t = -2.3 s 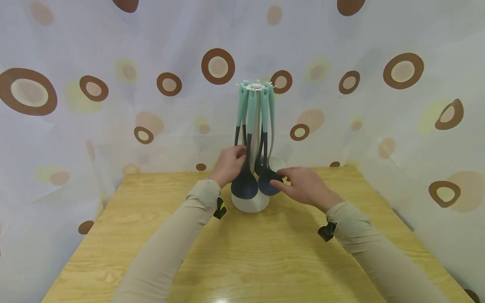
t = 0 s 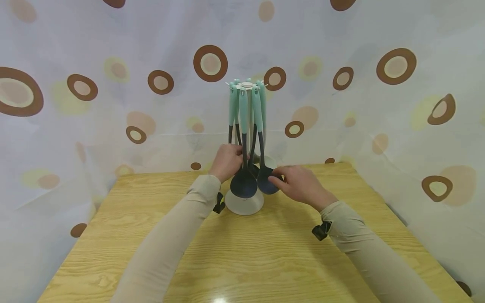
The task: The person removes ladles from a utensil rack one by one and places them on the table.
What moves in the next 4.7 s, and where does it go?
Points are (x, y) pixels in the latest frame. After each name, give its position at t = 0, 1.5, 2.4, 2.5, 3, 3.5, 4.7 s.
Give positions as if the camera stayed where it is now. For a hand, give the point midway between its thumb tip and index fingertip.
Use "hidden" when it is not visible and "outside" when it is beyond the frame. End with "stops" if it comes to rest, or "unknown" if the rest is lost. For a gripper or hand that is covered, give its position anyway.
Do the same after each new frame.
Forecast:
dark ladle with mint handle: (261, 146) (263, 147) (293, 152) (296, 157) (306, 174) (312, 183) (313, 201)
right hand: (275, 178) (267, 161) (295, 164) (299, 168) (307, 177) (312, 186) (318, 200)

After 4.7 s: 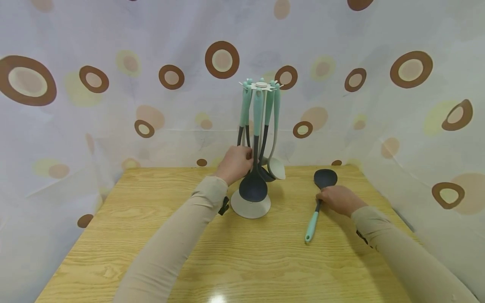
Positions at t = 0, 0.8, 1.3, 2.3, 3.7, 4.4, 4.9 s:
dark ladle with mint handle: (319, 203) (322, 206) (322, 206) (335, 204) (350, 203) stops
right hand: (325, 202) (320, 198) (324, 204) (336, 202) (349, 202) stops

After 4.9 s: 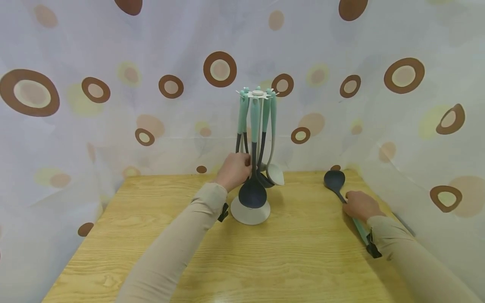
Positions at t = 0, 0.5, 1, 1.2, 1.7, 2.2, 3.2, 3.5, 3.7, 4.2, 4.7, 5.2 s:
dark ladle with mint handle: (349, 206) (338, 179) stops
white ladle with mint handle: (274, 143) (274, 143) (274, 143) (274, 143) (273, 144) (274, 143) (293, 144) (298, 161) (301, 169) (311, 189) (318, 201) (320, 205)
right hand: (347, 204) (310, 185) (285, 170) (280, 164) (274, 162) (274, 160) (290, 160) (297, 169) (301, 174) (307, 187) (316, 195) (316, 198)

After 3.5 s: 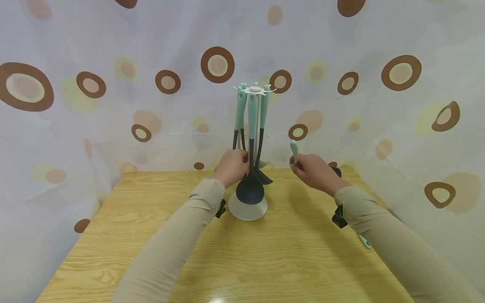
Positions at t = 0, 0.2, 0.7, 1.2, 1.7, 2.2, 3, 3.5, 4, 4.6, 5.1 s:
white ladle with mint handle: (295, 158) (298, 166) (308, 186) (314, 197) (316, 202) (317, 212) (317, 214) (318, 210) (320, 206) stops
right hand: (294, 166) (298, 171) (304, 184) (312, 192) (313, 195) (312, 199) (316, 210) (320, 209) (321, 204) (320, 199) (320, 197)

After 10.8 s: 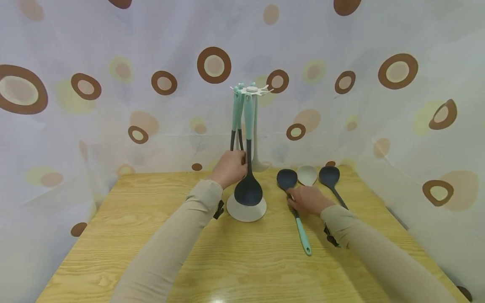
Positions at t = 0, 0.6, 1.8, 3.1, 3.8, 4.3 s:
right hand: (293, 198) (296, 202) (294, 198) (295, 193) (264, 162) (254, 158)

